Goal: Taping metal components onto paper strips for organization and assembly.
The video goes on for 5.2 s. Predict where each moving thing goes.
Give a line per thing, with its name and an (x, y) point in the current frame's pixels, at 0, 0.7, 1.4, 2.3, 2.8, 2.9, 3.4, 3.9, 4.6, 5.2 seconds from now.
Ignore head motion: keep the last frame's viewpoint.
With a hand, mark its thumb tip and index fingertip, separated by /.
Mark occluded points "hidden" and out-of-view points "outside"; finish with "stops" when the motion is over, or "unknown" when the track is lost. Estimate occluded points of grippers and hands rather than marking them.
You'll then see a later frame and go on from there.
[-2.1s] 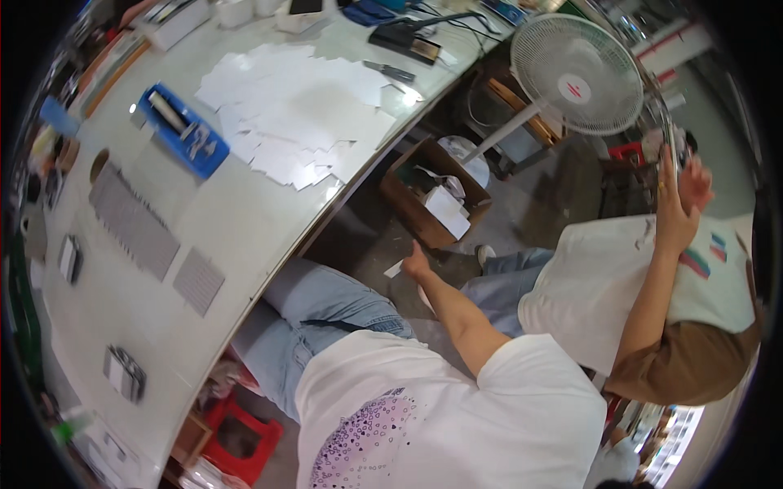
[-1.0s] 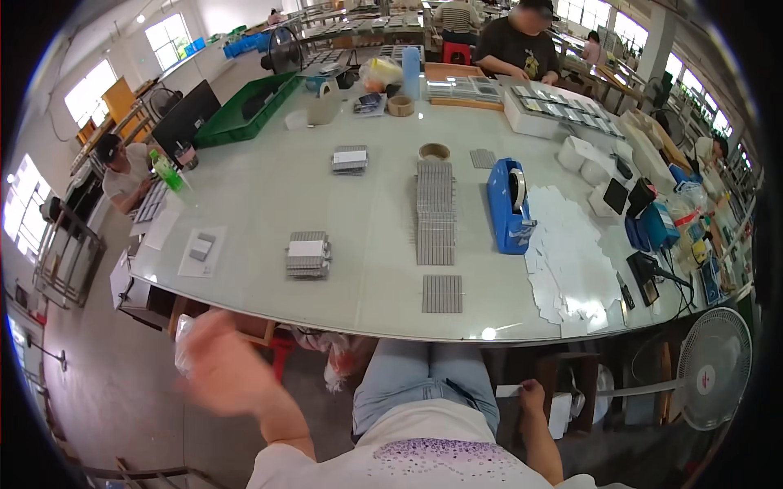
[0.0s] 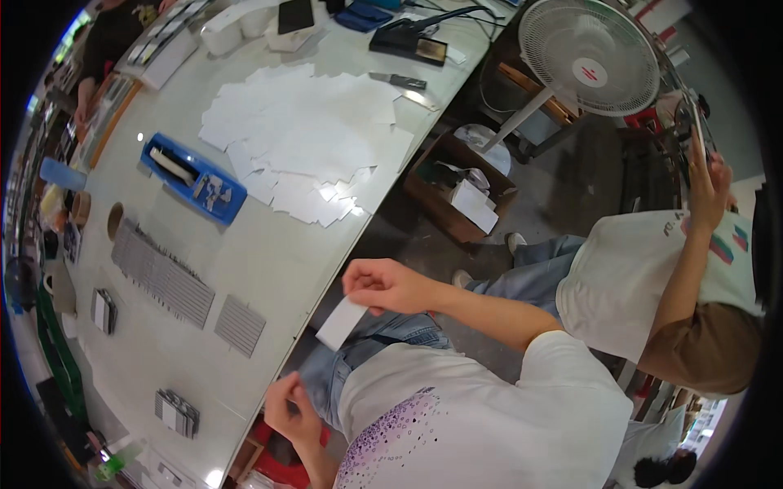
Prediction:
white paper strip: (341, 323) (237, 325) stops
piece of clear tape: hidden hidden hidden hidden (242, 186) (242, 186) (271, 214) (286, 361) (270, 376) (266, 377)
left hand: (298, 385)/(295, 372) (270, 353)/(250, 345) (279, 355)/(254, 341) (239, 210)/(244, 196) (222, 189)/(232, 185) (222, 187)/(232, 183) (250, 216)/(247, 214) (282, 382)/(274, 385) (267, 389)/(265, 395) (266, 390)/(263, 395)
right hand: (352, 297)/(351, 293) (254, 294)/(259, 291) (260, 298)/(262, 295) (219, 167)/(227, 164) (255, 193)/(257, 193) (257, 194)/(259, 193) (291, 222)/(290, 219) (294, 346)/(291, 337) (276, 361)/(276, 353) (269, 361)/(275, 353)

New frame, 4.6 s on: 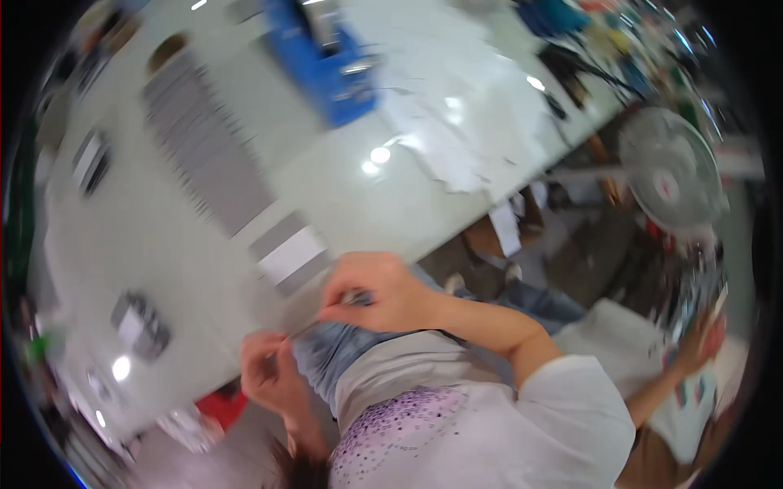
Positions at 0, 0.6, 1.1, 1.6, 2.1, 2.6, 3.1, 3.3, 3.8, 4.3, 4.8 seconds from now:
piece of clear tape: (303, 328) (298, 327) (272, 308) (288, 310) (304, 312) (320, 313) (314, 301) (316, 300) (318, 305) (318, 263) (316, 266)
left hand: (285, 338)/(281, 346) (280, 338)/(274, 342) (240, 313)/(240, 319) (236, 296)/(234, 308) (253, 308)/(250, 309) (296, 313)/(294, 321) (316, 307)/(312, 319) (316, 306)/(312, 317) (316, 313)/(307, 324) (301, 282)/(295, 288) (302, 283)/(290, 289)
right hand: (326, 315)/(333, 307) (321, 314)/(335, 308) (300, 302)/(315, 297) (287, 293)/(304, 288) (302, 299)/(313, 294) (334, 299)/(339, 297) (325, 304)/(324, 302) (328, 303)/(326, 301) (338, 301)/(335, 299) (342, 251)/(351, 249) (341, 255)/(349, 249)

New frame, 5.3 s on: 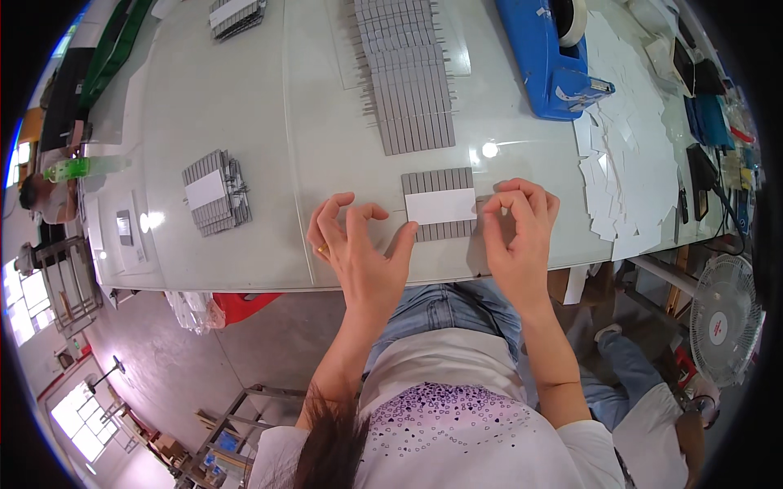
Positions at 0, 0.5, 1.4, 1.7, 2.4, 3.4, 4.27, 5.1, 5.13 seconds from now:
white paper strip: (440, 205) (440, 205) (453, 278) (231, 205) (203, 195) stops
gray striped metal plate: (439, 204) (439, 204) (447, 270) (230, 202) (204, 194) stops
white paper strip: hidden hidden hidden hidden hidden (529, 241) (446, 206) (437, 207) (437, 207)
white paper strip: hidden hidden hidden hidden hidden (550, 234) (532, 250) stops
left hand: (407, 230)/(381, 220) (408, 229)/(380, 215) (432, 294)/(437, 272) (227, 225)/(223, 204) (298, 273)/(273, 238) (395, 251)/(394, 220) (413, 249)/(409, 218) (414, 256)/(406, 221) (414, 260)/(407, 226)
right hand: (485, 222)/(490, 212) (451, 263)/(451, 227) (524, 250)/(522, 211) (517, 235)/(513, 196) (449, 181)/(432, 150) (523, 275)/(532, 253) (476, 188)/(478, 190) (552, 143)/(552, 140) (572, 132)/(572, 128)

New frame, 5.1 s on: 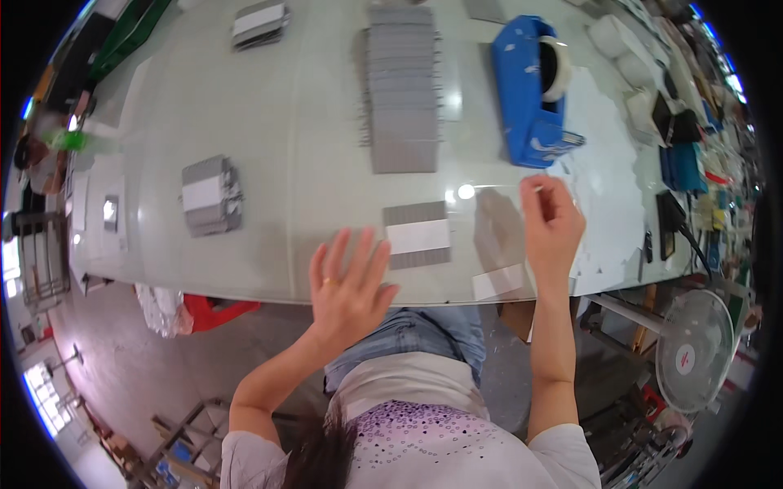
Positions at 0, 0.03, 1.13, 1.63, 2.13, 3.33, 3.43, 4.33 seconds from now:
piece of clear tape: hidden hidden (559, 169) (440, 283) (422, 277) (416, 289) (409, 289) (401, 288)
left hand: (389, 282)/(385, 248) (389, 286)/(386, 253) (561, 156)/(556, 153) (414, 294)/(404, 286) (398, 293)/(392, 294) (414, 298)/(405, 302) (406, 299)/(398, 304) (401, 298)/(391, 302)
right hand: (526, 188)/(526, 185) (545, 179)/(545, 176) (562, 195)/(565, 194) (466, 284)/(466, 281) (444, 278)/(451, 271) (422, 287)/(428, 283) (417, 289)/(422, 286) (415, 288)/(419, 286)

